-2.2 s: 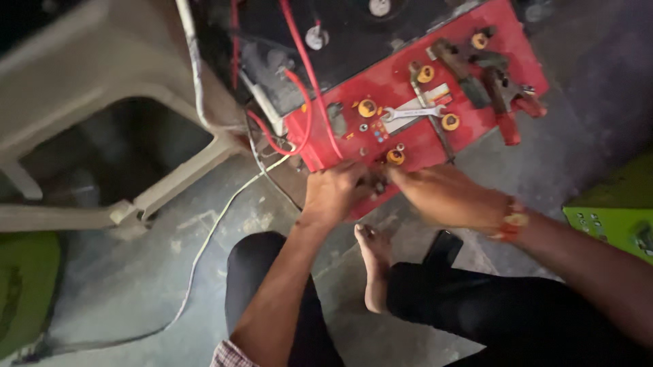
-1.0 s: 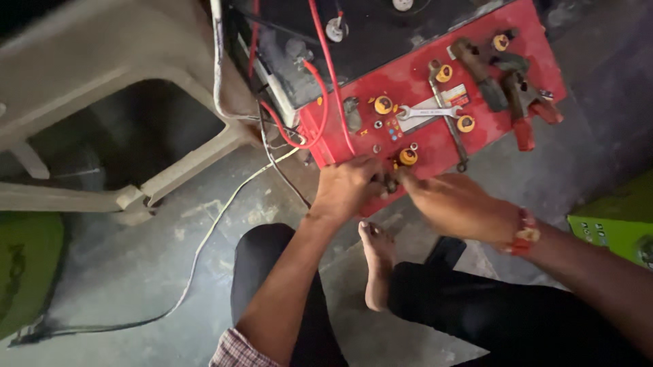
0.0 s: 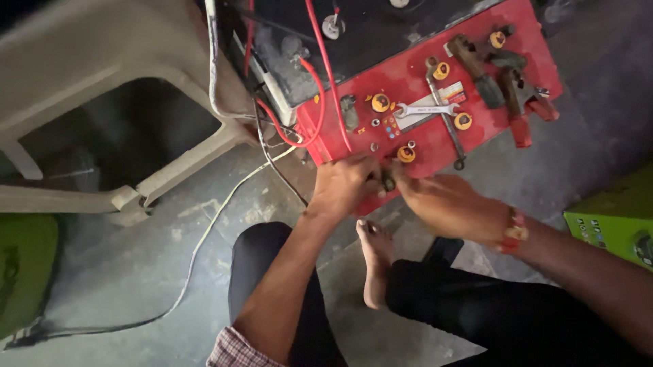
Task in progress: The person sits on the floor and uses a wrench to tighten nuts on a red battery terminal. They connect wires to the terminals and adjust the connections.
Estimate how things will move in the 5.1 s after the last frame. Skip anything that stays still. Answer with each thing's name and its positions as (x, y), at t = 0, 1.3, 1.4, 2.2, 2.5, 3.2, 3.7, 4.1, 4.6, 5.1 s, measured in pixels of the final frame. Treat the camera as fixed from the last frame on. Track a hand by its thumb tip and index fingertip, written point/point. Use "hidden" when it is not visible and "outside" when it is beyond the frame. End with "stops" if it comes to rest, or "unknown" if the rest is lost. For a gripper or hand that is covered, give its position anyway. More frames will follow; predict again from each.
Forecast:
right hand: (426, 202)/(397, 154) (420, 205)/(398, 155) (421, 206)/(398, 153) (432, 210)/(401, 157) (425, 206)/(399, 162) (428, 206)/(396, 166) (429, 199)/(396, 165) (399, 185)/(392, 173) (403, 185)/(393, 175) (407, 184)/(390, 172)

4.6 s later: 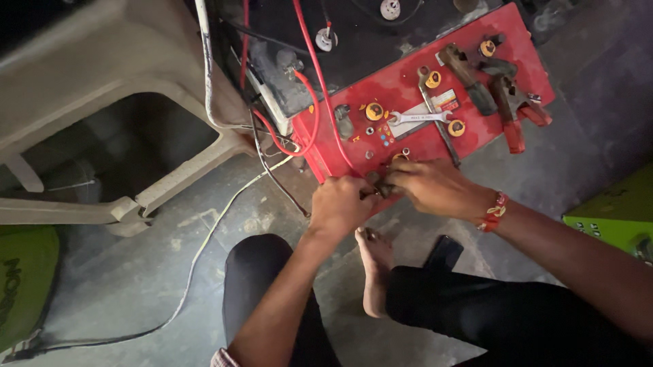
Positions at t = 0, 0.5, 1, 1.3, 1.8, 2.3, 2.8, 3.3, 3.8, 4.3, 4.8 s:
silver open-ended wrench: (420, 117) (420, 117) (420, 117) (420, 117) (420, 117) (420, 117) (420, 117) (428, 116) (440, 124) (483, 138) (437, 201)
left hand: (375, 197)/(371, 192) (378, 198)/(369, 194) (376, 194)/(370, 190) (381, 195)/(375, 189) (377, 195)/(375, 191) (379, 195)/(376, 187) (379, 193)/(374, 181) (382, 193)/(377, 192) (374, 179)/(367, 182) (389, 186)/(387, 177) (384, 193)/(388, 179)
right hand: (402, 192)/(392, 182) (406, 190)/(389, 179) (410, 191)/(389, 180) (406, 189)/(394, 180) (417, 196)/(393, 182) (411, 190)/(393, 182) (414, 193)/(393, 180) (435, 138)/(420, 122) (441, 125)/(438, 115) (476, 148)/(468, 138) (429, 207)/(429, 198)

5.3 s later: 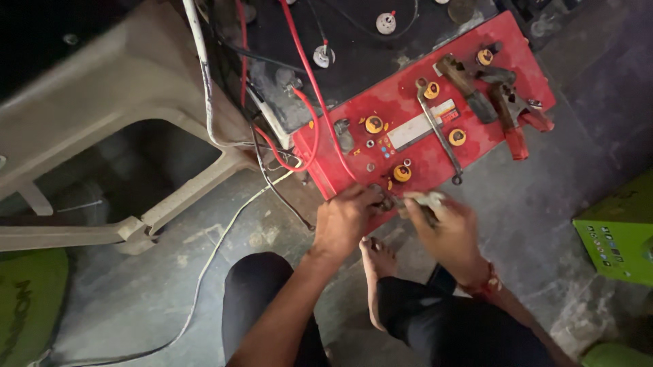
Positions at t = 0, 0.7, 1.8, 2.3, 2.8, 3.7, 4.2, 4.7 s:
silver open-ended wrench: (418, 202) (432, 204) (418, 221) (406, 220) (381, 179) (407, 227) (394, 180) (412, 220)
left hand: (376, 211)/(380, 201) (380, 213)/(372, 208) (384, 205)/(381, 218) (380, 206)/(382, 219) (381, 219)/(377, 219) (380, 201)/(389, 219) (381, 210)/(384, 224) (381, 206)/(384, 224)
right hand: (412, 204)/(410, 199) (431, 211)/(434, 207) (421, 234)/(420, 222) (414, 230)/(413, 216) (371, 156)/(376, 157) (417, 231)/(413, 221) (392, 182)/(400, 185) (414, 219)/(415, 212)

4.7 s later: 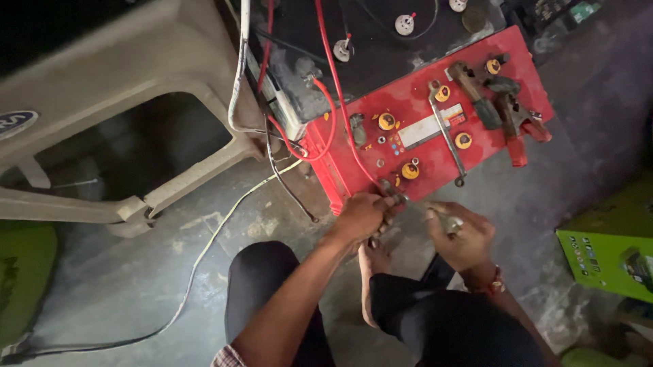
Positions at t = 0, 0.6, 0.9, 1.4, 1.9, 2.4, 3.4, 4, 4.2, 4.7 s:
silver open-ended wrench: (431, 212) (423, 213) (416, 180) (417, 200) (411, 215) (409, 231) (419, 222) (425, 207) (455, 205) hidden
left hand: (394, 198)/(395, 217) (384, 201)/(393, 215) (391, 201)/(393, 218) (353, 182)/(358, 188) (359, 186)/(354, 184) (389, 205)/(384, 198) (400, 206)/(385, 196) (390, 208)/(384, 202) (390, 205)/(384, 198) (386, 188)/(373, 190)
right hand: (430, 212)/(432, 205) (421, 214)/(421, 208) (407, 180)/(414, 181) (414, 194)/(416, 193) (404, 218)/(407, 208) (410, 242)/(410, 229) (416, 231)/(414, 217) (423, 208)/(426, 200) (444, 203)/(445, 201) (471, 173)/(473, 167)

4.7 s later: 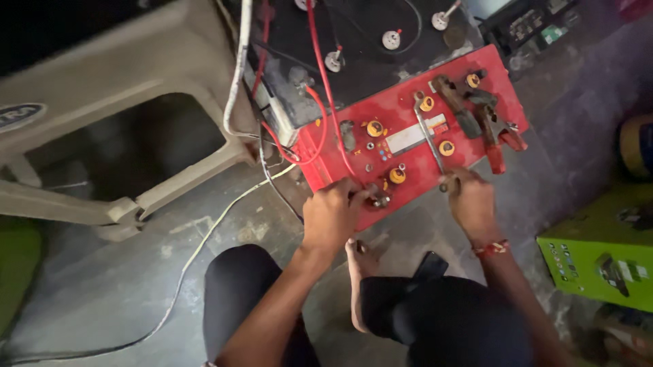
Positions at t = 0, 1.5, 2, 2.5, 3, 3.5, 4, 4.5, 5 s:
silver open-ended wrench: hidden (449, 193) (433, 187) (428, 195) (424, 203) (409, 211) (387, 191) (400, 170) (405, 156)
long dark ring spanner: (431, 142) (365, 174) (371, 187) (363, 201) (372, 234) (371, 233) (375, 238) (344, 197) (346, 206)
left hand: (368, 191)/(356, 194) (363, 190)/(363, 183) (373, 193)/(371, 187) (370, 201)/(369, 189) (380, 238)/(377, 219) (373, 235)/(374, 214) (381, 240)/(376, 219) (350, 212)/(338, 203) (341, 226)/(354, 212)
right hand: (447, 178)/(449, 172) (437, 199)/(441, 189) (452, 205)/(433, 168) (446, 202)/(445, 196) (432, 209)/(425, 200) (416, 226)/(413, 211) (393, 195)/(391, 181) (401, 148)/(403, 143) (413, 129)/(413, 126)

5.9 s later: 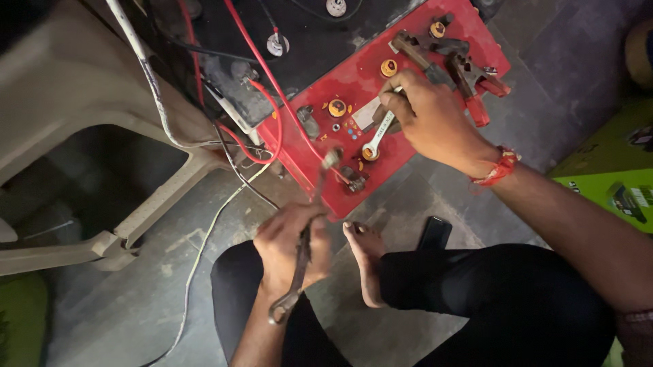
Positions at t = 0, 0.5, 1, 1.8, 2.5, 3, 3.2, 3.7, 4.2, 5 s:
silver open-ended wrench: (384, 126) (390, 130) (392, 130) (406, 159) (387, 195) (368, 177) (347, 151) (397, 141) (395, 194) (387, 200)
long dark ring spanner: (306, 236) (316, 218) (351, 194) (327, 185) (335, 185) (344, 194) (341, 194) (346, 186) (340, 187) (344, 202)
left hand: (315, 212)/(318, 206) (326, 196)/(323, 187) (365, 193)/(363, 184) (343, 188)/(349, 192) (349, 187)/(355, 190) (353, 193)/(356, 199) (348, 195)/(354, 202) (354, 187)/(360, 188) (348, 187)/(357, 194) (358, 187)/(358, 195)
right hand: (385, 98)/(386, 97) (386, 105)/(386, 106) (390, 104)/(393, 101) (397, 163)/(404, 151) (390, 222)/(392, 204) (376, 193)/(371, 171) (346, 161)/(349, 146) (389, 147)/(395, 133) (401, 204)/(405, 190) (382, 205)/(383, 189)

